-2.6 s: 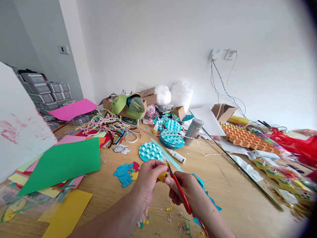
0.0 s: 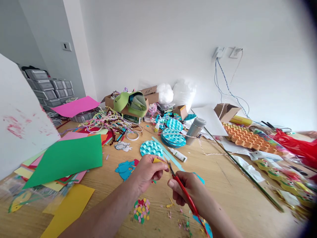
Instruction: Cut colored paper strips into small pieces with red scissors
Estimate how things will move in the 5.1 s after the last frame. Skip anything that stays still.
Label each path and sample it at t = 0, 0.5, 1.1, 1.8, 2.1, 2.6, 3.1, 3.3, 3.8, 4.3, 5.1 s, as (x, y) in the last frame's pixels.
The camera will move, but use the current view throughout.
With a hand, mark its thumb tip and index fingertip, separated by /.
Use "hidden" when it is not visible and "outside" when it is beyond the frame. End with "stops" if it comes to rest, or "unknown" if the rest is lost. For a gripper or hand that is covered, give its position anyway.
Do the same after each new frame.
small yellow paper strip: (158, 161) (159, 162) (160, 161) (161, 159) (161, 159) (162, 159) (162, 160) (162, 160) (163, 161) (164, 160) (167, 159)
left hand: (169, 166)/(167, 167) (170, 167)/(166, 170) (168, 168)/(167, 170) stops

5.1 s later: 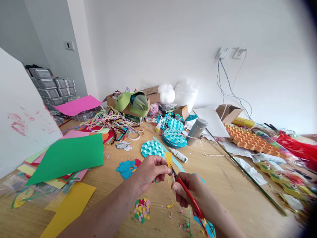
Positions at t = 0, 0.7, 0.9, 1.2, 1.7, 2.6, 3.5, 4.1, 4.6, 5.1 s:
small yellow paper strip: (169, 159) (171, 159) (172, 159) (173, 159) (175, 161) (179, 164) (180, 169) (181, 174) (181, 177) (181, 178)

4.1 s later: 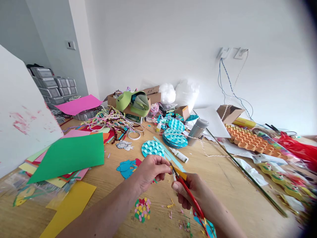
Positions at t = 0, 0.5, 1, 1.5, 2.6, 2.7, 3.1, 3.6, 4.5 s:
red-handled scissors: (184, 186) (185, 187) (185, 188) (185, 187) (204, 178) (198, 182) (192, 190) (191, 192) (190, 193)
small yellow paper strip: (181, 174) (182, 177) (182, 178) (182, 178) (179, 177) (180, 180) (178, 184) stops
left hand: (172, 170)/(170, 169) (172, 171)/(169, 170) (171, 170)/(170, 170) (173, 170)/(169, 168) (179, 169)/(173, 169) (181, 171)/(175, 172) (178, 174)/(175, 175) stops
right hand: (167, 186)/(178, 193) (168, 187)/(178, 193) (167, 187)/(180, 194) (168, 186)/(178, 192) (183, 168)/(187, 176) (179, 174)/(185, 182) (174, 188)/(185, 194) (173, 192)/(185, 198) (173, 190)/(186, 196)

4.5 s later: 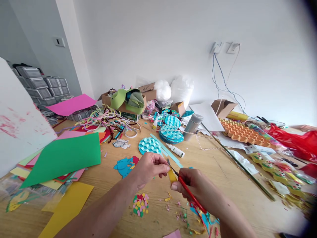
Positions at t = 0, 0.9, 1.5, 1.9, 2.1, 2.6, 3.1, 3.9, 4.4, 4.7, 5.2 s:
red-handled scissors: (185, 185) (185, 185) (192, 175) (196, 171) (192, 173) (191, 173) (188, 177) (190, 176) (173, 187) (149, 201) (162, 201)
small yellow paper strip: (172, 177) (173, 176) (174, 174) (178, 178) (179, 179) (178, 180) (175, 188) (176, 184) (150, 142) (137, 129) (143, 132)
left hand: (172, 168)/(169, 169) (172, 168)/(170, 169) (172, 165)/(169, 168) (174, 168)/(172, 171) (176, 169)/(173, 172) (173, 168)/(172, 174) (174, 177)/(172, 180) (174, 174)/(172, 176) (144, 140)/(145, 140) (130, 134)/(132, 129) (136, 135)/(138, 132)
right hand: (169, 183)/(181, 189) (169, 186)/(181, 189) (175, 174)/(187, 182) (177, 168)/(182, 170) (173, 171)/(179, 171) (174, 172)/(181, 171) (174, 178)/(179, 177) (175, 177)/(179, 175) (161, 185)/(166, 185) (148, 200)/(149, 202) (155, 201)/(154, 204)

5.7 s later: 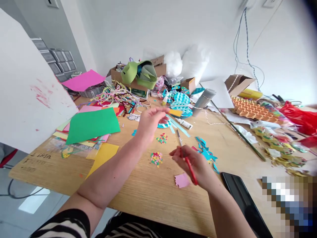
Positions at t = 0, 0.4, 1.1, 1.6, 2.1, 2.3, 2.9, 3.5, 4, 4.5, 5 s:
red-handled scissors: (187, 163) (200, 156) (200, 153) (193, 154) (194, 155) (189, 154) (186, 157) stops
small yellow paper strip: (175, 112) (182, 153) (186, 155) (180, 152) (182, 134) (182, 136) (176, 137) (177, 138) (173, 142) stops
left hand: (166, 116)/(169, 113) (176, 156)/(177, 151) (189, 156)/(182, 156) (182, 157)/(178, 156) (187, 138)/(183, 138) (185, 141)/(181, 142) (181, 142)/(176, 144) (181, 142)/(179, 144) (179, 145)/(178, 146) (179, 145)/(178, 148) (179, 142)/(178, 145)
right hand: (174, 158)/(176, 160) (185, 148)/(187, 151) (184, 150)/(188, 149) (181, 150)/(182, 151) (186, 146)/(182, 153) (181, 149)/(180, 156) (175, 151)/(180, 159) (174, 152)/(180, 160) (175, 152)/(179, 161) (176, 152)/(181, 161) (175, 152)/(183, 161)

